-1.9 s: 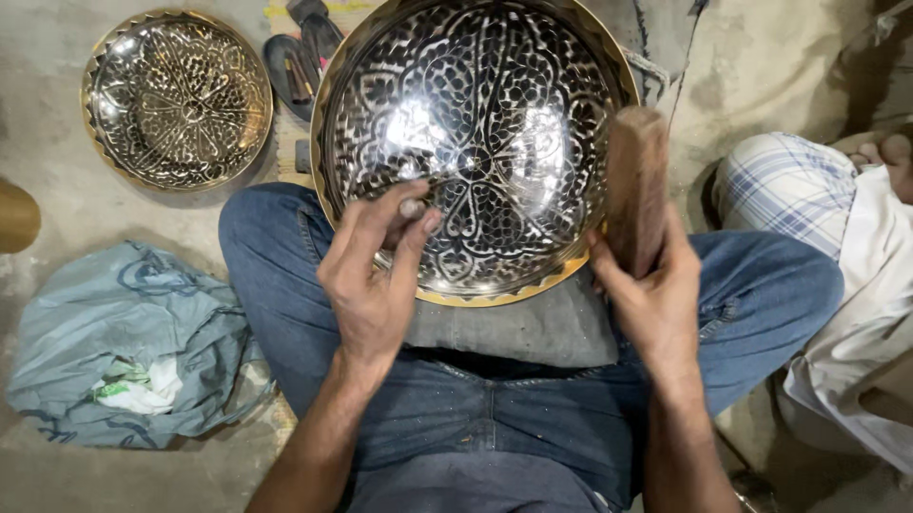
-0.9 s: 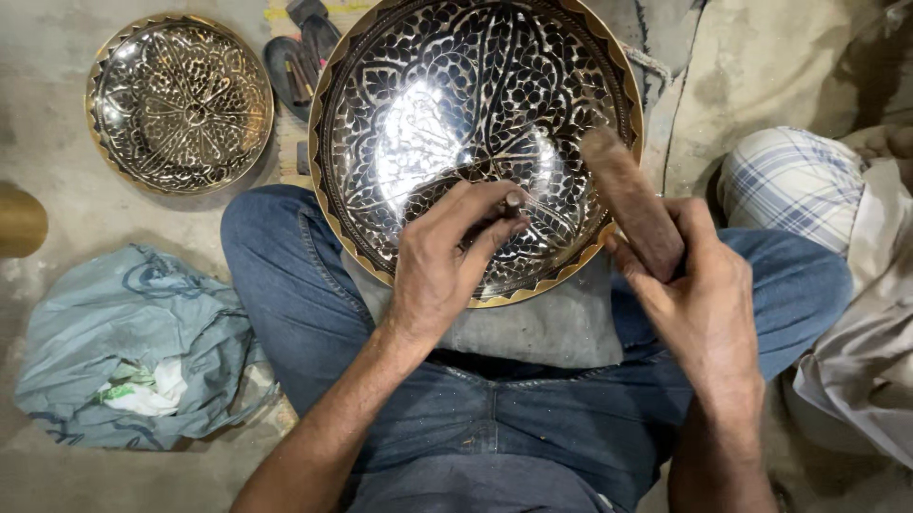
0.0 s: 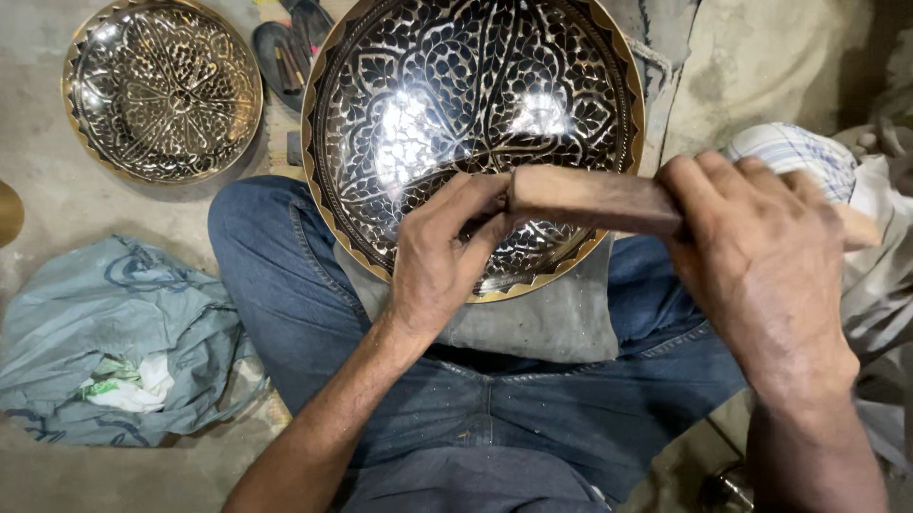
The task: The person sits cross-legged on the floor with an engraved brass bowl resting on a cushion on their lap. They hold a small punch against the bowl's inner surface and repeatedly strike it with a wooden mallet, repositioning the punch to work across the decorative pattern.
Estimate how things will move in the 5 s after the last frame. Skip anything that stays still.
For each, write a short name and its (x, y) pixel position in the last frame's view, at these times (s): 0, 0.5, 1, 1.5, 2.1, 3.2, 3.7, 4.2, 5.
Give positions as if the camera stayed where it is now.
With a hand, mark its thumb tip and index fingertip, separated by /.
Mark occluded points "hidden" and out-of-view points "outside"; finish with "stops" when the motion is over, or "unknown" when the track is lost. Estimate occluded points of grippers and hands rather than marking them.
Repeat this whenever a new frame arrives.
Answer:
wooden mallet stick: (671, 208) (684, 195) (672, 204) (658, 192) (641, 226) (646, 206) (664, 180) (651, 209) (650, 188)
right hand: (659, 206)/(690, 192) (673, 191)/(704, 187) (677, 223)/(687, 188) (666, 213)/(698, 184) (646, 241)/(665, 209) (645, 211)/(675, 202) (648, 213)/(688, 187) (643, 221)/(674, 201) (644, 215)/(673, 184)

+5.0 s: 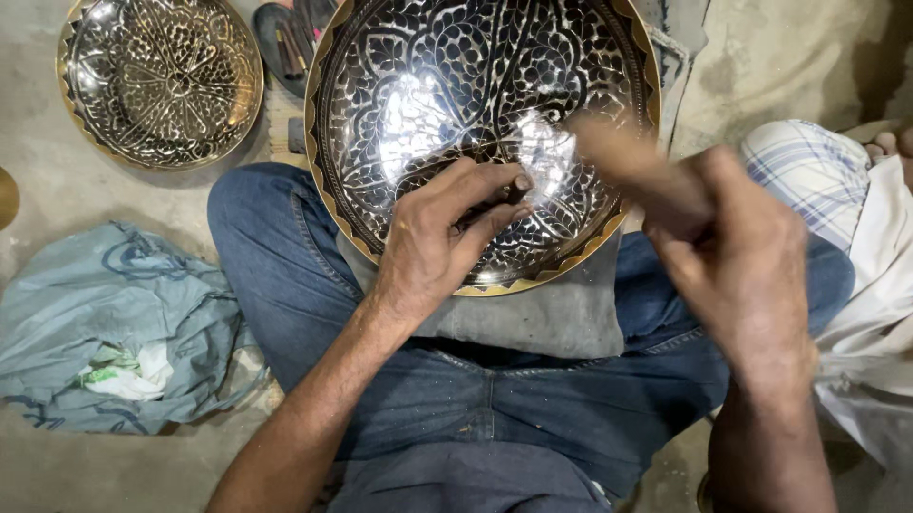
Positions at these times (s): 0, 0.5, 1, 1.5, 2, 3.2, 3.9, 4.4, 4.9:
small metal punch: (511, 190) (510, 189) (520, 184) (498, 194) (521, 184) (525, 194) (535, 190) (529, 192) (538, 190)
wooden mallet stick: (659, 182) (668, 169) (644, 209) (657, 184) (663, 131) (646, 223) (685, 192) (632, 224) (682, 203)
left hand: (512, 214)/(519, 179) (514, 211)/(518, 179) (525, 207)/(537, 174) (511, 220)/(512, 178) (529, 209)/(534, 181) (529, 217)/(536, 186) (531, 218)/(542, 181) (535, 215)/(548, 181) (527, 218)/(546, 186)
right hand: (651, 211)/(682, 179) (656, 223)/(702, 191) (645, 234)/(667, 187) (635, 230)/(671, 195) (640, 168)/(669, 148) (662, 247)/(680, 209) (663, 240)/(685, 203) (649, 253)/(673, 215) (641, 231)/(691, 207)

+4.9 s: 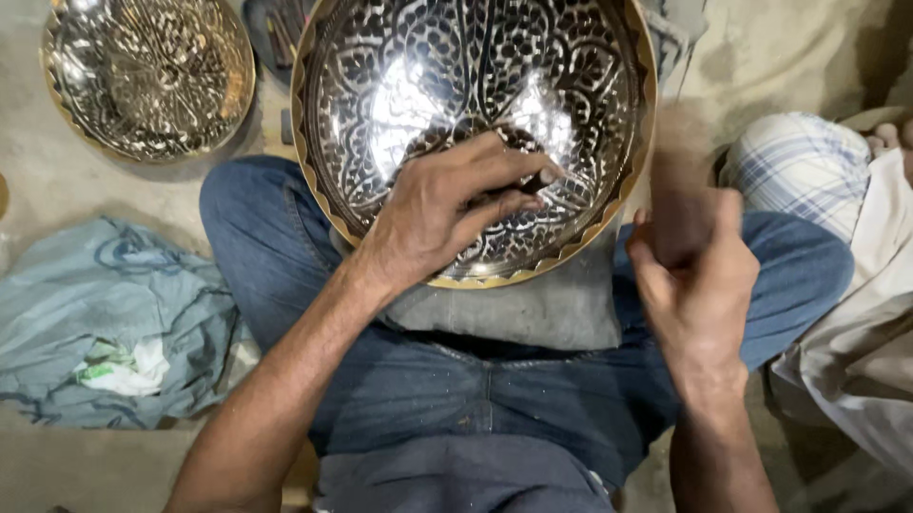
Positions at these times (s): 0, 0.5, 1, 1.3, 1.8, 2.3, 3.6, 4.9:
wooden mallet stick: (680, 192) (618, 213) (621, 215) (621, 211) (785, 254) (632, 227) (696, 183) (779, 147)
right hand: (638, 222)/(689, 197) (633, 251)/(651, 221) (634, 255)/(651, 215) (633, 250)/(654, 223) (696, 210)/(724, 205) (643, 244)/(661, 228) (662, 200)/(708, 184) (685, 187)/(735, 162)

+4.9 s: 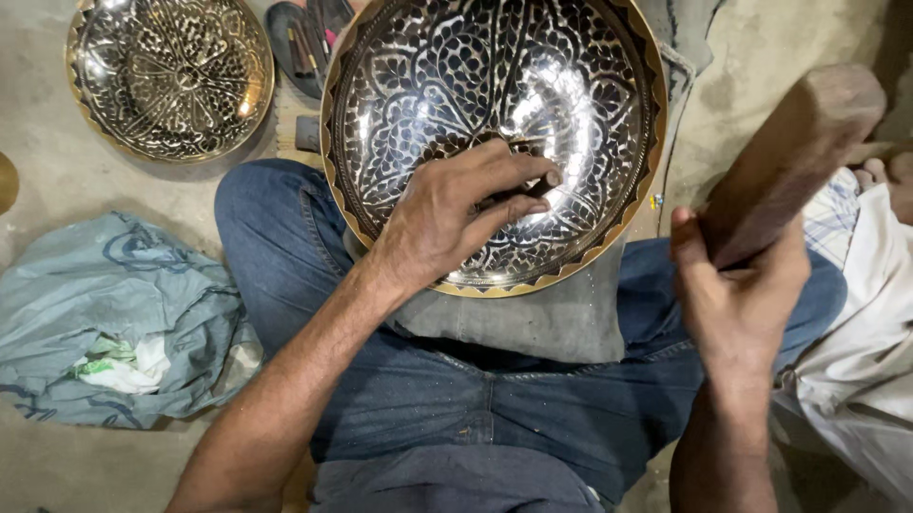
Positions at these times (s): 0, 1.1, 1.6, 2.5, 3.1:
wooden mallet stick: (778, 174) (654, 219) (729, 210) (710, 222) (634, 227)
left hand: (535, 214)/(549, 179) (536, 208)/(556, 169) (539, 205)/(562, 168) (535, 210)/(562, 171) (539, 209)/(560, 162)
right hand: (687, 208)/(735, 187) (662, 253)/(691, 218) (677, 215)/(723, 193) (654, 232)/(690, 234) (657, 260)/(675, 224)

